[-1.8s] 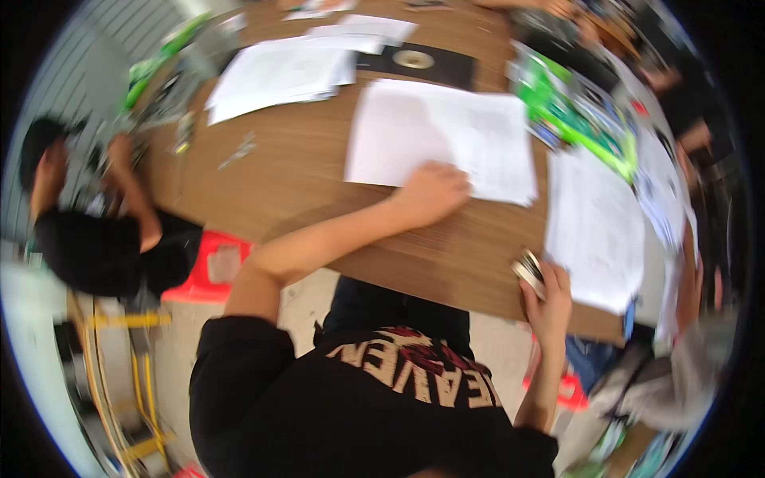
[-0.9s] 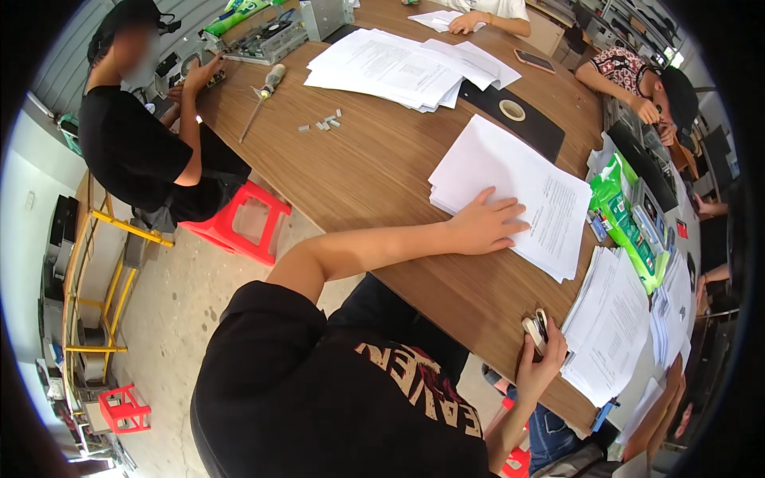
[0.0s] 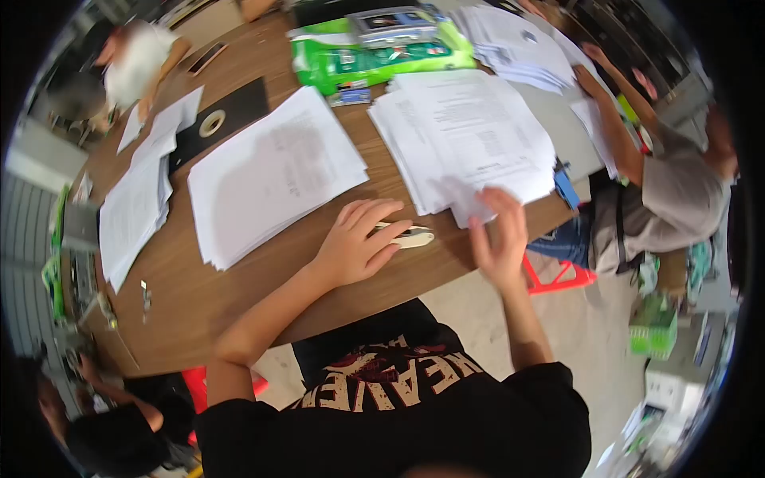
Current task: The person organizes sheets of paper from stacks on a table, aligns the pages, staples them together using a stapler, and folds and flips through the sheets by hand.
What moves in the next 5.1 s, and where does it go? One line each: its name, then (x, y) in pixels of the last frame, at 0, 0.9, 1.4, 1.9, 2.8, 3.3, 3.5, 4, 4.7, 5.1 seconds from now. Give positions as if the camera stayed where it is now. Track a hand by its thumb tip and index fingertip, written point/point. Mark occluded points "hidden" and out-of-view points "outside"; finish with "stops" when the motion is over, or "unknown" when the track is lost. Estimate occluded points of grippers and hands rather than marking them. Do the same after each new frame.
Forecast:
cream stapler: (404, 235) (385, 259) stops
set of printed paper sheets: (472, 134) (473, 141) (427, 113) (281, 248) (271, 263) (259, 294) (252, 287) (289, 243) (292, 246) (288, 256)
left hand: (393, 245)/(406, 224) (375, 233)/(384, 224) (285, 198)/(215, 131) (196, 302)/(191, 278) (234, 340)/(234, 325) (231, 341)/(229, 328) (234, 336)/(230, 323) (178, 290)/(151, 275) (295, 166)/(299, 167) (286, 179)/(293, 176)
right hand: (476, 218)/(482, 196) (512, 131)/(517, 116) (523, 93)/(523, 62) (404, 267)/(376, 138) (331, 285)/(325, 269) (334, 293)/(322, 277) (338, 282)/(328, 259) (360, 279)/(346, 257) (356, 275)/(353, 230) (306, 228)/(321, 153)

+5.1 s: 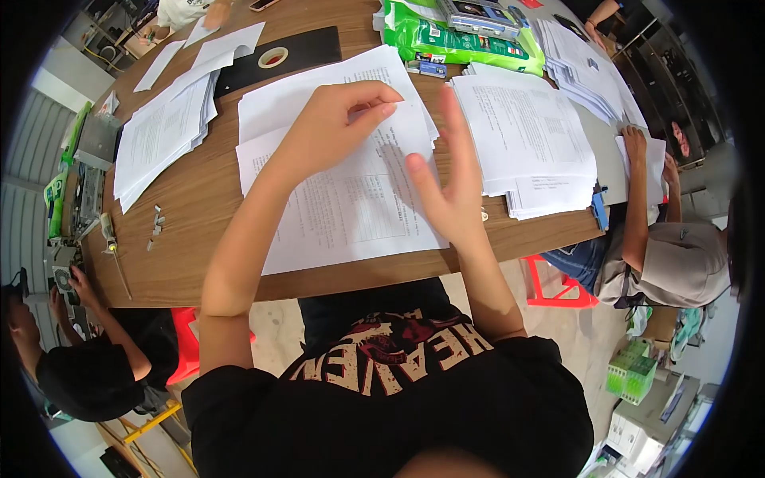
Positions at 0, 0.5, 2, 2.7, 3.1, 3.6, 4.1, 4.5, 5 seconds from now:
cream stapler: (483, 215) (483, 215) (430, 184) (430, 182) (429, 180) (463, 206) (472, 209) stops
set of printed paper sheets: (347, 194) (340, 200) (338, 267) (348, 269) (347, 269) (342, 247) (354, 218) (288, 62) (332, 119)
left hand: (389, 109)/(392, 111) (380, 117)/(382, 116) (378, 187)/(397, 173) (400, 187)/(421, 158) (398, 186)/(421, 162) (375, 168)/(390, 147) (249, 237)/(258, 207) (145, 97)/(151, 76) (240, 193)/(257, 157)
right hand: (401, 163)/(437, 96) (453, 163)/(466, 115) (438, 203)/(431, 164) (438, 201)/(432, 166) (435, 197)/(428, 166) (458, 213)/(461, 177) (427, 146)/(423, 144) (443, 13)/(438, 16) (448, 131)/(423, 117)

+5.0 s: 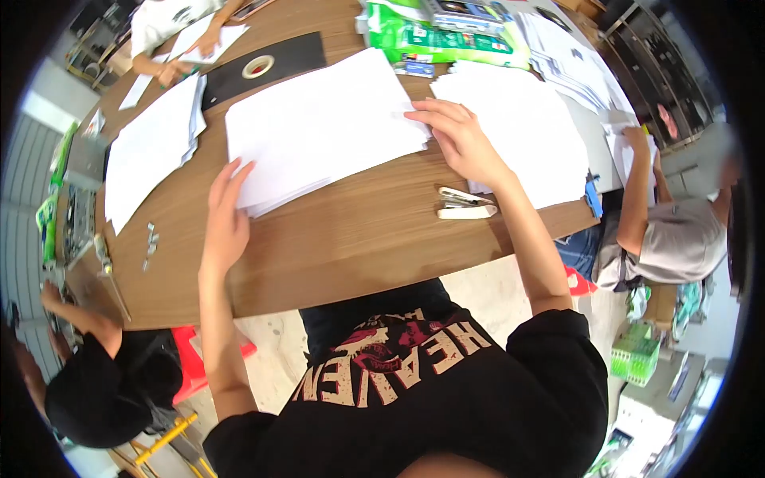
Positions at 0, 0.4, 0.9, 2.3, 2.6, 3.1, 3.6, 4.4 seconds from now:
set of printed paper sheets: (516, 125) (516, 125) (521, 132) (590, 107) (551, 90) (303, 150) (270, 190) (333, 151)
left hand: (235, 206)/(250, 168) (439, 131)/(425, 141) (520, 85)/(509, 71) (573, 69)/(565, 46) (463, 60)/(429, 13) (295, 235)/(290, 207) (289, 248)/(285, 219) (287, 232)/(285, 202)
right hand: (441, 131)/(415, 119) (535, 194)/(535, 179) (590, 198)/(572, 180) (589, 188)/(577, 167) (573, 172)/(587, 110) (372, 214)/(362, 174) (408, 256)/(381, 195) (399, 227)/(387, 197)

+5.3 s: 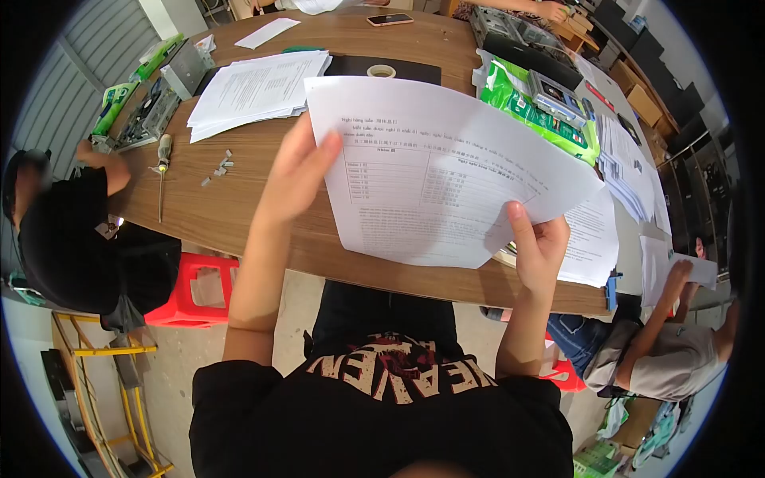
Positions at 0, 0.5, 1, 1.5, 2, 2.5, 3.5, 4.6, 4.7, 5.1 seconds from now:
set of printed paper sheets: (436, 173) (442, 174) (372, 236) (413, 252) (414, 254) (419, 254) (461, 201) (474, 160) (476, 161) (472, 155)
left hand: (339, 136)/(352, 108) (339, 114)/(364, 92) (386, 135)/(394, 135) (453, 220)/(443, 219) (449, 218)/(441, 214) (452, 220)/(447, 220) (415, 117)/(420, 111) (405, 174)/(411, 156) (416, 191)/(417, 161) (415, 188)/(418, 156)
right hand: (511, 206)/(508, 196) (517, 211)/(515, 200) (527, 254)/(496, 184) (478, 237)/(484, 222) (474, 222)/(491, 190) (479, 222)/(477, 213) (549, 249)/(539, 190) (498, 219)/(511, 187) (497, 215)/(504, 189) (489, 220)/(486, 207)

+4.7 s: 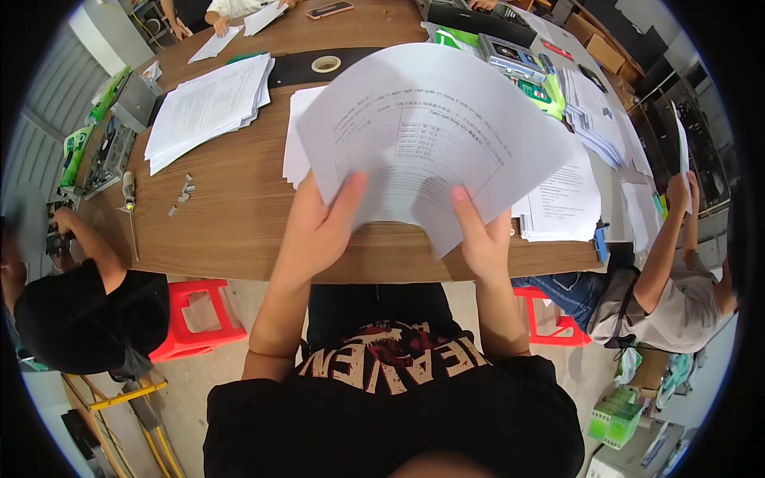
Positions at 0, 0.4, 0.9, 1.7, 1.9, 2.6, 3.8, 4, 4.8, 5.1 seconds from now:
set of printed paper sheets: (424, 137) (418, 132) (409, 137) (431, 152) (420, 131) (411, 119) (413, 184) (397, 188) (366, 265) (371, 225)
left hand: (364, 182)/(361, 150) (361, 181)/(360, 145) (346, 152)/(358, 138) (342, 176)/(352, 163) (346, 184)/(355, 172) (348, 195)/(351, 177) (357, 200)/(357, 171) (357, 200)/(360, 172) (326, 215)/(334, 201) (404, 164)/(404, 159)
right hand: (458, 190)/(462, 161) (451, 197)/(445, 184) (450, 201)/(447, 172) (381, 265)/(352, 279) (333, 197)/(282, 206) (350, 185)/(271, 182) unknown

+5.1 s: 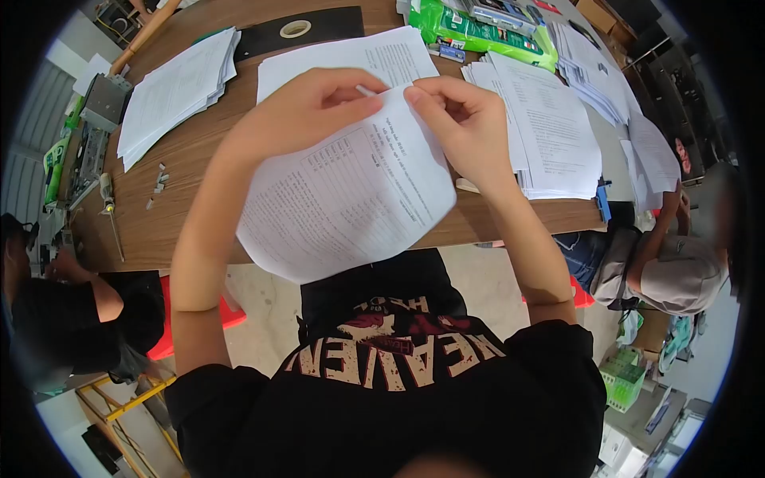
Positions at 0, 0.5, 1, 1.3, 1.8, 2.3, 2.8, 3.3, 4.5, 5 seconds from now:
cream stapler: (467, 184) (487, 168) (491, 198) (483, 195) (471, 174) (467, 176) (455, 157) (470, 168) (492, 184) (492, 184)
set of printed paper sheets: (347, 191) (380, 197) (414, 191) (400, 199) (411, 223) (406, 229) (357, 222) (350, 227) (339, 159) (334, 42)
left hand: (379, 117)/(379, 113) (412, 116)/(411, 113) (421, 127)/(421, 121) (413, 139)/(418, 135) (426, 169)/(436, 164) (429, 173)/(440, 168) (370, 180)/(365, 175) (355, 176)/(351, 179) (223, 142)/(224, 140) (248, 117)/(255, 97)
right hand: (412, 98)/(410, 97) (479, 169)/(481, 136) (489, 223)/(485, 168) (481, 210)/(480, 175) (467, 196)/(476, 161) (464, 194)/(474, 169) (454, 172)/(460, 148) (466, 184)/(475, 163) (452, 89)/(453, 94) (444, 86)/(433, 68)

